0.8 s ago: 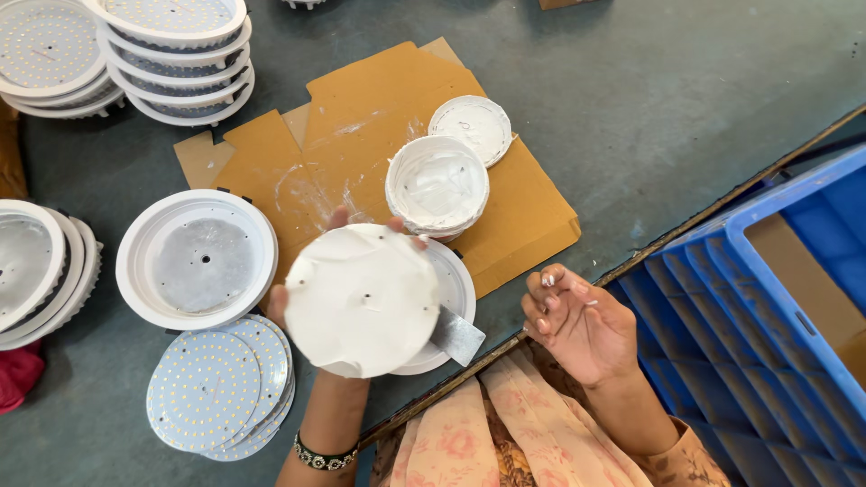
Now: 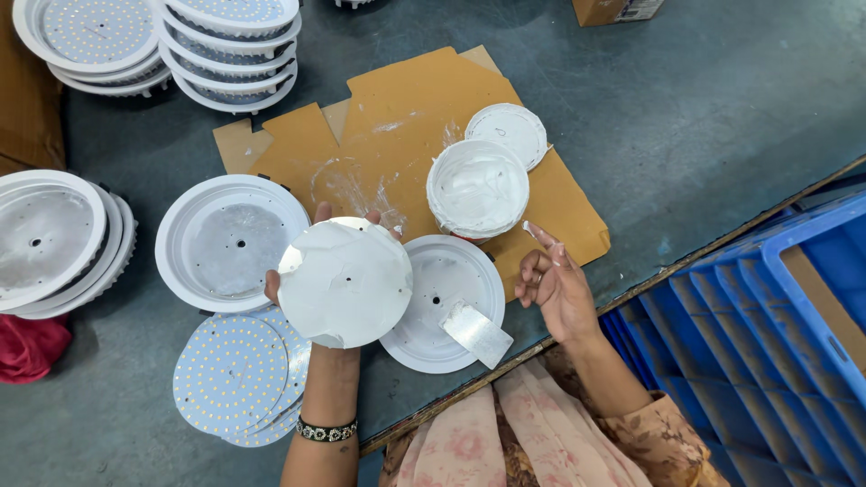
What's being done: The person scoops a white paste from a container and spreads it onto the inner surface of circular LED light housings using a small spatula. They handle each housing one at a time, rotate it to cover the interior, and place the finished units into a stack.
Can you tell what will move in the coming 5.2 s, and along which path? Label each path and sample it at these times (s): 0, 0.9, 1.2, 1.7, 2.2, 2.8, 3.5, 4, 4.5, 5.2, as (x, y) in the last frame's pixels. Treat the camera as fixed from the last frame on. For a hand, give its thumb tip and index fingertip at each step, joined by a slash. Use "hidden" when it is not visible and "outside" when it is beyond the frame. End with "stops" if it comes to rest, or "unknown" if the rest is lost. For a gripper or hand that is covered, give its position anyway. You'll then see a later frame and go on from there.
round LED board with paste-coated back: (345, 281) (350, 283) (349, 283) (356, 278) (372, 275) (374, 280) (432, 300) stops
small flat metal spatula: (478, 335) (478, 335) (478, 335) (478, 335) (478, 335) (504, 317) (552, 308) (564, 255) (532, 176) (536, 179)
left hand: (265, 273)/(327, 207) (269, 274)/(331, 208) (269, 275)/(332, 207) (283, 268)/(344, 204) (303, 266)/(363, 203) (324, 278)/(375, 211) (467, 344)/(463, 270) (428, 314)/(416, 276) (359, 314)/(347, 315) (389, 284)/(380, 299)
right hand: (564, 243)/(528, 227) (553, 247)/(525, 225) (558, 255)/(541, 234) (586, 282)/(534, 274) (517, 344)/(551, 292) (533, 325)/(579, 266) (575, 326)/(645, 275) (586, 275)/(659, 230) (566, 162)/(604, 132) (472, 353)/(474, 320)

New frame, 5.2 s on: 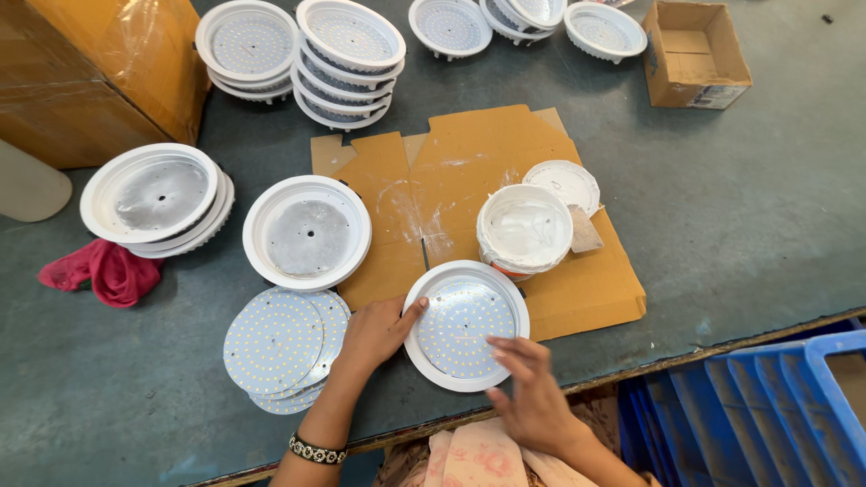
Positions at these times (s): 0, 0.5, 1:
round LED board with paste-coated back: (465, 326) (465, 323) (396, 186)
white circular light housing: (465, 326) (466, 326) (396, 186)
left hand: (425, 301)/(413, 314) (422, 304)/(410, 324) (356, 185)/(358, 225)
right hand: (489, 385)/(498, 351) (555, 371)/(575, 322) (567, 332)/(594, 303)

